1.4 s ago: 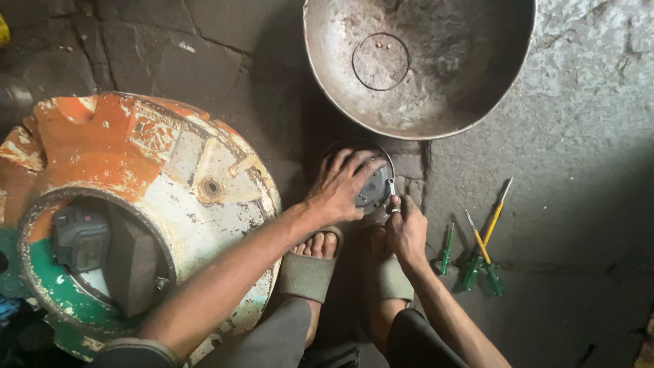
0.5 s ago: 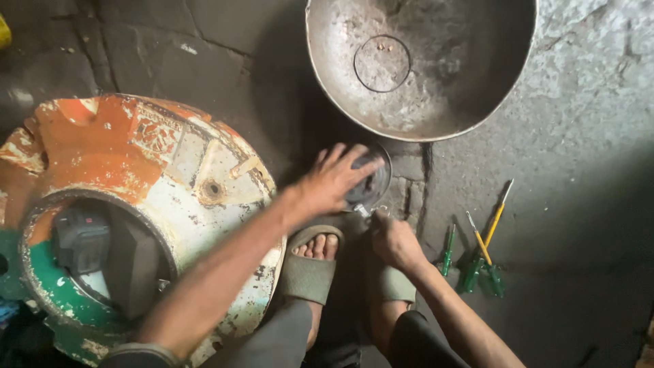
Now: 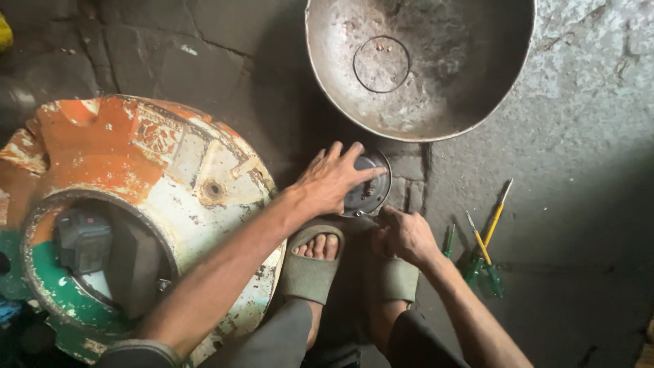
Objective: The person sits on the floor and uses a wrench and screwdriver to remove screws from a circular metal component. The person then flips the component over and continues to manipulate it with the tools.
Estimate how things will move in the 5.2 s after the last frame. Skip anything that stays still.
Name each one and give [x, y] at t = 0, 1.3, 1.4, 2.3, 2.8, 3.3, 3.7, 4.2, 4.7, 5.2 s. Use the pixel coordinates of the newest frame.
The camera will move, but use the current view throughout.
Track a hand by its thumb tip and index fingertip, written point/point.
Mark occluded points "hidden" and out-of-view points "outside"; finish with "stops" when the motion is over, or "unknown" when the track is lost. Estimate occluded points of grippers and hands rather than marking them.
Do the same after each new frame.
round metal horn with grille: [357, 181] [346, 177] [347, 178] [347, 176] [342, 177] [337, 180] [340, 180] [339, 177] [339, 176] [356, 172]
small silver wrench: [376, 221] [384, 179] [383, 179] [382, 178] [384, 192] [358, 215] [375, 209] [381, 208] [382, 194] [362, 208]
left hand: [340, 205]/[381, 171] [365, 203]/[333, 151] [366, 203]/[334, 150] [362, 207]/[347, 151] [325, 213]/[366, 157] [334, 192]/[368, 188] [346, 213]/[366, 164] [362, 208]/[347, 150] [358, 207]/[354, 153] [339, 185]/[382, 184]
right hand: [385, 225]/[380, 222] [388, 179]/[389, 184] [387, 181]/[388, 185] [379, 182]/[385, 191] [387, 194]/[392, 195] [362, 222]/[356, 217] [384, 212]/[379, 209] [383, 206]/[384, 220] [385, 196]/[385, 202] [374, 214]/[380, 217]

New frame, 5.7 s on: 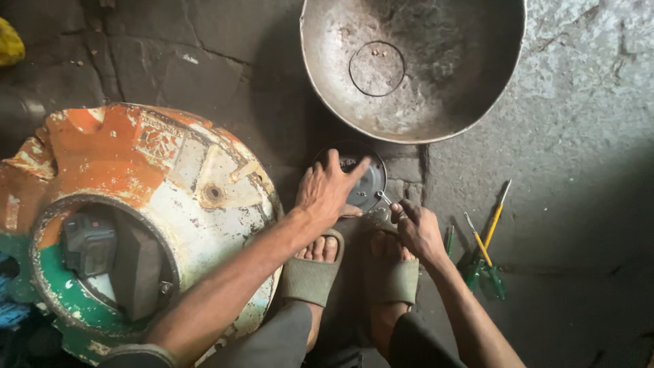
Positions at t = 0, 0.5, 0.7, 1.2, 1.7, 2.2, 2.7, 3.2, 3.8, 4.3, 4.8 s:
small silver wrench: [390, 204] [381, 215] [387, 209] [385, 200] [363, 221] [373, 213] [364, 218] [363, 221] [354, 217] [371, 213] [367, 212]
left hand: [355, 214]/[367, 160] [350, 201]/[387, 184] [363, 212]/[365, 160] [367, 207]/[359, 157] [348, 207]/[377, 198] [357, 198]/[338, 149] [356, 198]/[340, 151] [349, 211]/[341, 151] [329, 186]/[376, 156] [340, 211]/[370, 163] [332, 178]/[342, 173]
right hand: [395, 205]/[398, 217] [387, 223]/[390, 230] [390, 208]/[389, 222] [387, 199]/[385, 213] [357, 215]/[353, 205] [375, 212]/[375, 231] [368, 218]/[373, 226] [363, 222]/[368, 228] [355, 223]/[357, 222] [374, 214]/[374, 215] [376, 216]/[375, 215]

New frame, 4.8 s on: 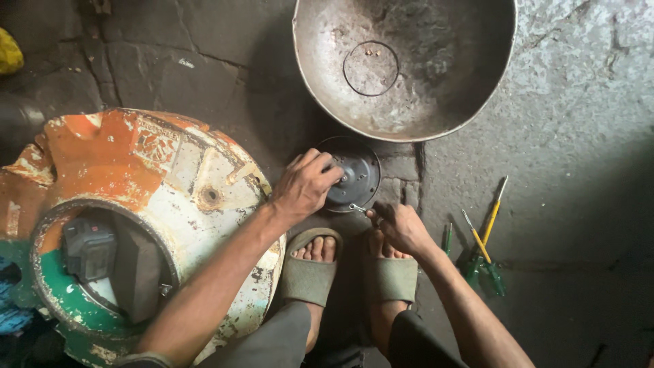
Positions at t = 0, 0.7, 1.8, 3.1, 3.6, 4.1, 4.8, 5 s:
round metal horn with grille: [344, 175] [344, 174] [349, 173] [354, 171] [352, 170] [355, 171] stops
small silver wrench: [366, 212] [373, 216] [384, 189] [393, 174] [390, 175] [376, 206] [395, 197] [396, 199]
left hand: [330, 179]/[339, 173] [342, 184]/[337, 175] [366, 208]/[344, 150] [372, 197]/[342, 147] [374, 201]/[346, 147] [342, 181]/[386, 175] [359, 205]/[375, 152] [361, 206]/[379, 152]
right hand: [375, 215]/[374, 214] [376, 216]/[376, 231] [384, 188]/[387, 206] [396, 178]/[391, 186] [392, 178]/[387, 191] [384, 211]/[384, 208] [400, 201]/[398, 211] [401, 203]/[400, 213]

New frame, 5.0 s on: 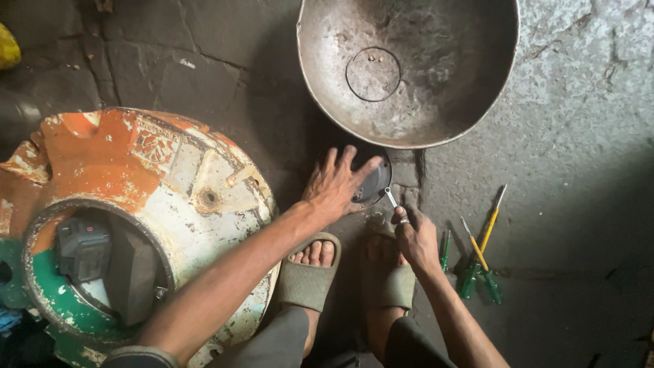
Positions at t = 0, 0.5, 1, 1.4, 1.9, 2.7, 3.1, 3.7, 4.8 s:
small silver wrench: [394, 204] [388, 206] [373, 206] [369, 211] [395, 191] [384, 218] [390, 212] [380, 209] [383, 212]
left hand: [359, 210]/[378, 157] [359, 209]/[379, 160] [359, 207]/[378, 159] [358, 207]/[379, 159] [353, 204]/[386, 161] [372, 208]/[365, 158] [375, 210]/[368, 161] [371, 208]/[365, 159] [353, 204]/[383, 170]
right hand: [400, 209]/[398, 218] [391, 214]/[389, 214] [372, 210]/[361, 216] [371, 206]/[355, 212] [401, 190]/[403, 192] [390, 218]/[391, 226] [393, 214]/[398, 221] [382, 209]/[378, 218] [393, 214]/[393, 211]

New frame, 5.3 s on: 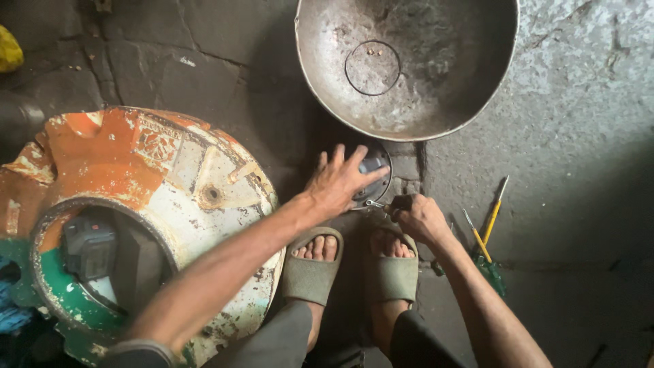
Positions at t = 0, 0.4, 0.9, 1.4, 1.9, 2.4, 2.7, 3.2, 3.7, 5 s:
round metal horn with grille: [357, 176] [356, 221] [361, 221] [349, 204] [353, 212] [360, 211] [361, 212] [366, 211] stops
small silver wrench: [384, 206] [405, 238] [405, 227] [373, 162] [386, 167] [384, 161] [386, 160] [389, 158] [381, 160] [392, 162]
short green screwdriver: [437, 268] [437, 268] [437, 268] [437, 268] [447, 251] [383, 219] [368, 208] [345, 195] stops
left hand: [352, 203]/[392, 169] [366, 231]/[385, 205] [362, 237]/[381, 218] [351, 190]/[359, 175] [364, 200]/[359, 182] [377, 191]/[365, 179] [377, 190]/[366, 180] [385, 189]/[369, 179] [386, 189]/[369, 179] [387, 184]/[373, 174]
right hand: [388, 207]/[393, 206] [423, 255]/[418, 246] [424, 237]/[410, 241] [459, 167]/[452, 156] [443, 262]/[455, 253] [403, 224]/[406, 213] [398, 209]/[401, 202] [410, 206]/[405, 189] [410, 214]/[404, 191] [415, 193]/[404, 210]

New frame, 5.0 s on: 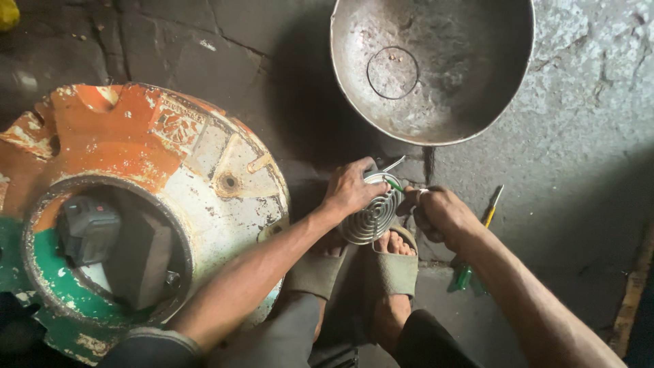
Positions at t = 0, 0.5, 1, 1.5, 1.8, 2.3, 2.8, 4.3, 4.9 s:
small silver wrench: [393, 165] [381, 148] [377, 149] [379, 149] [380, 149] [363, 156] [358, 153] stops
short green screwdriver: [401, 190] [401, 184] [402, 184] [404, 184] [401, 181] [399, 204] [388, 202] [392, 184] [391, 184]
left hand: [387, 185]/[374, 175] [392, 184]/[377, 170] [394, 186]/[378, 176] [394, 187]/[377, 175] [400, 187]/[376, 177] [381, 196]/[364, 191] [378, 191]/[361, 189] [375, 187]/[361, 184] [376, 188]/[359, 184]
right hand: [415, 196]/[403, 211] [421, 203]/[427, 193] [413, 194]/[416, 194] [410, 186]/[414, 203] [412, 195]/[410, 185] [405, 201]/[400, 189] [393, 199]/[393, 191] [394, 202]/[404, 162] [396, 200]/[398, 178]

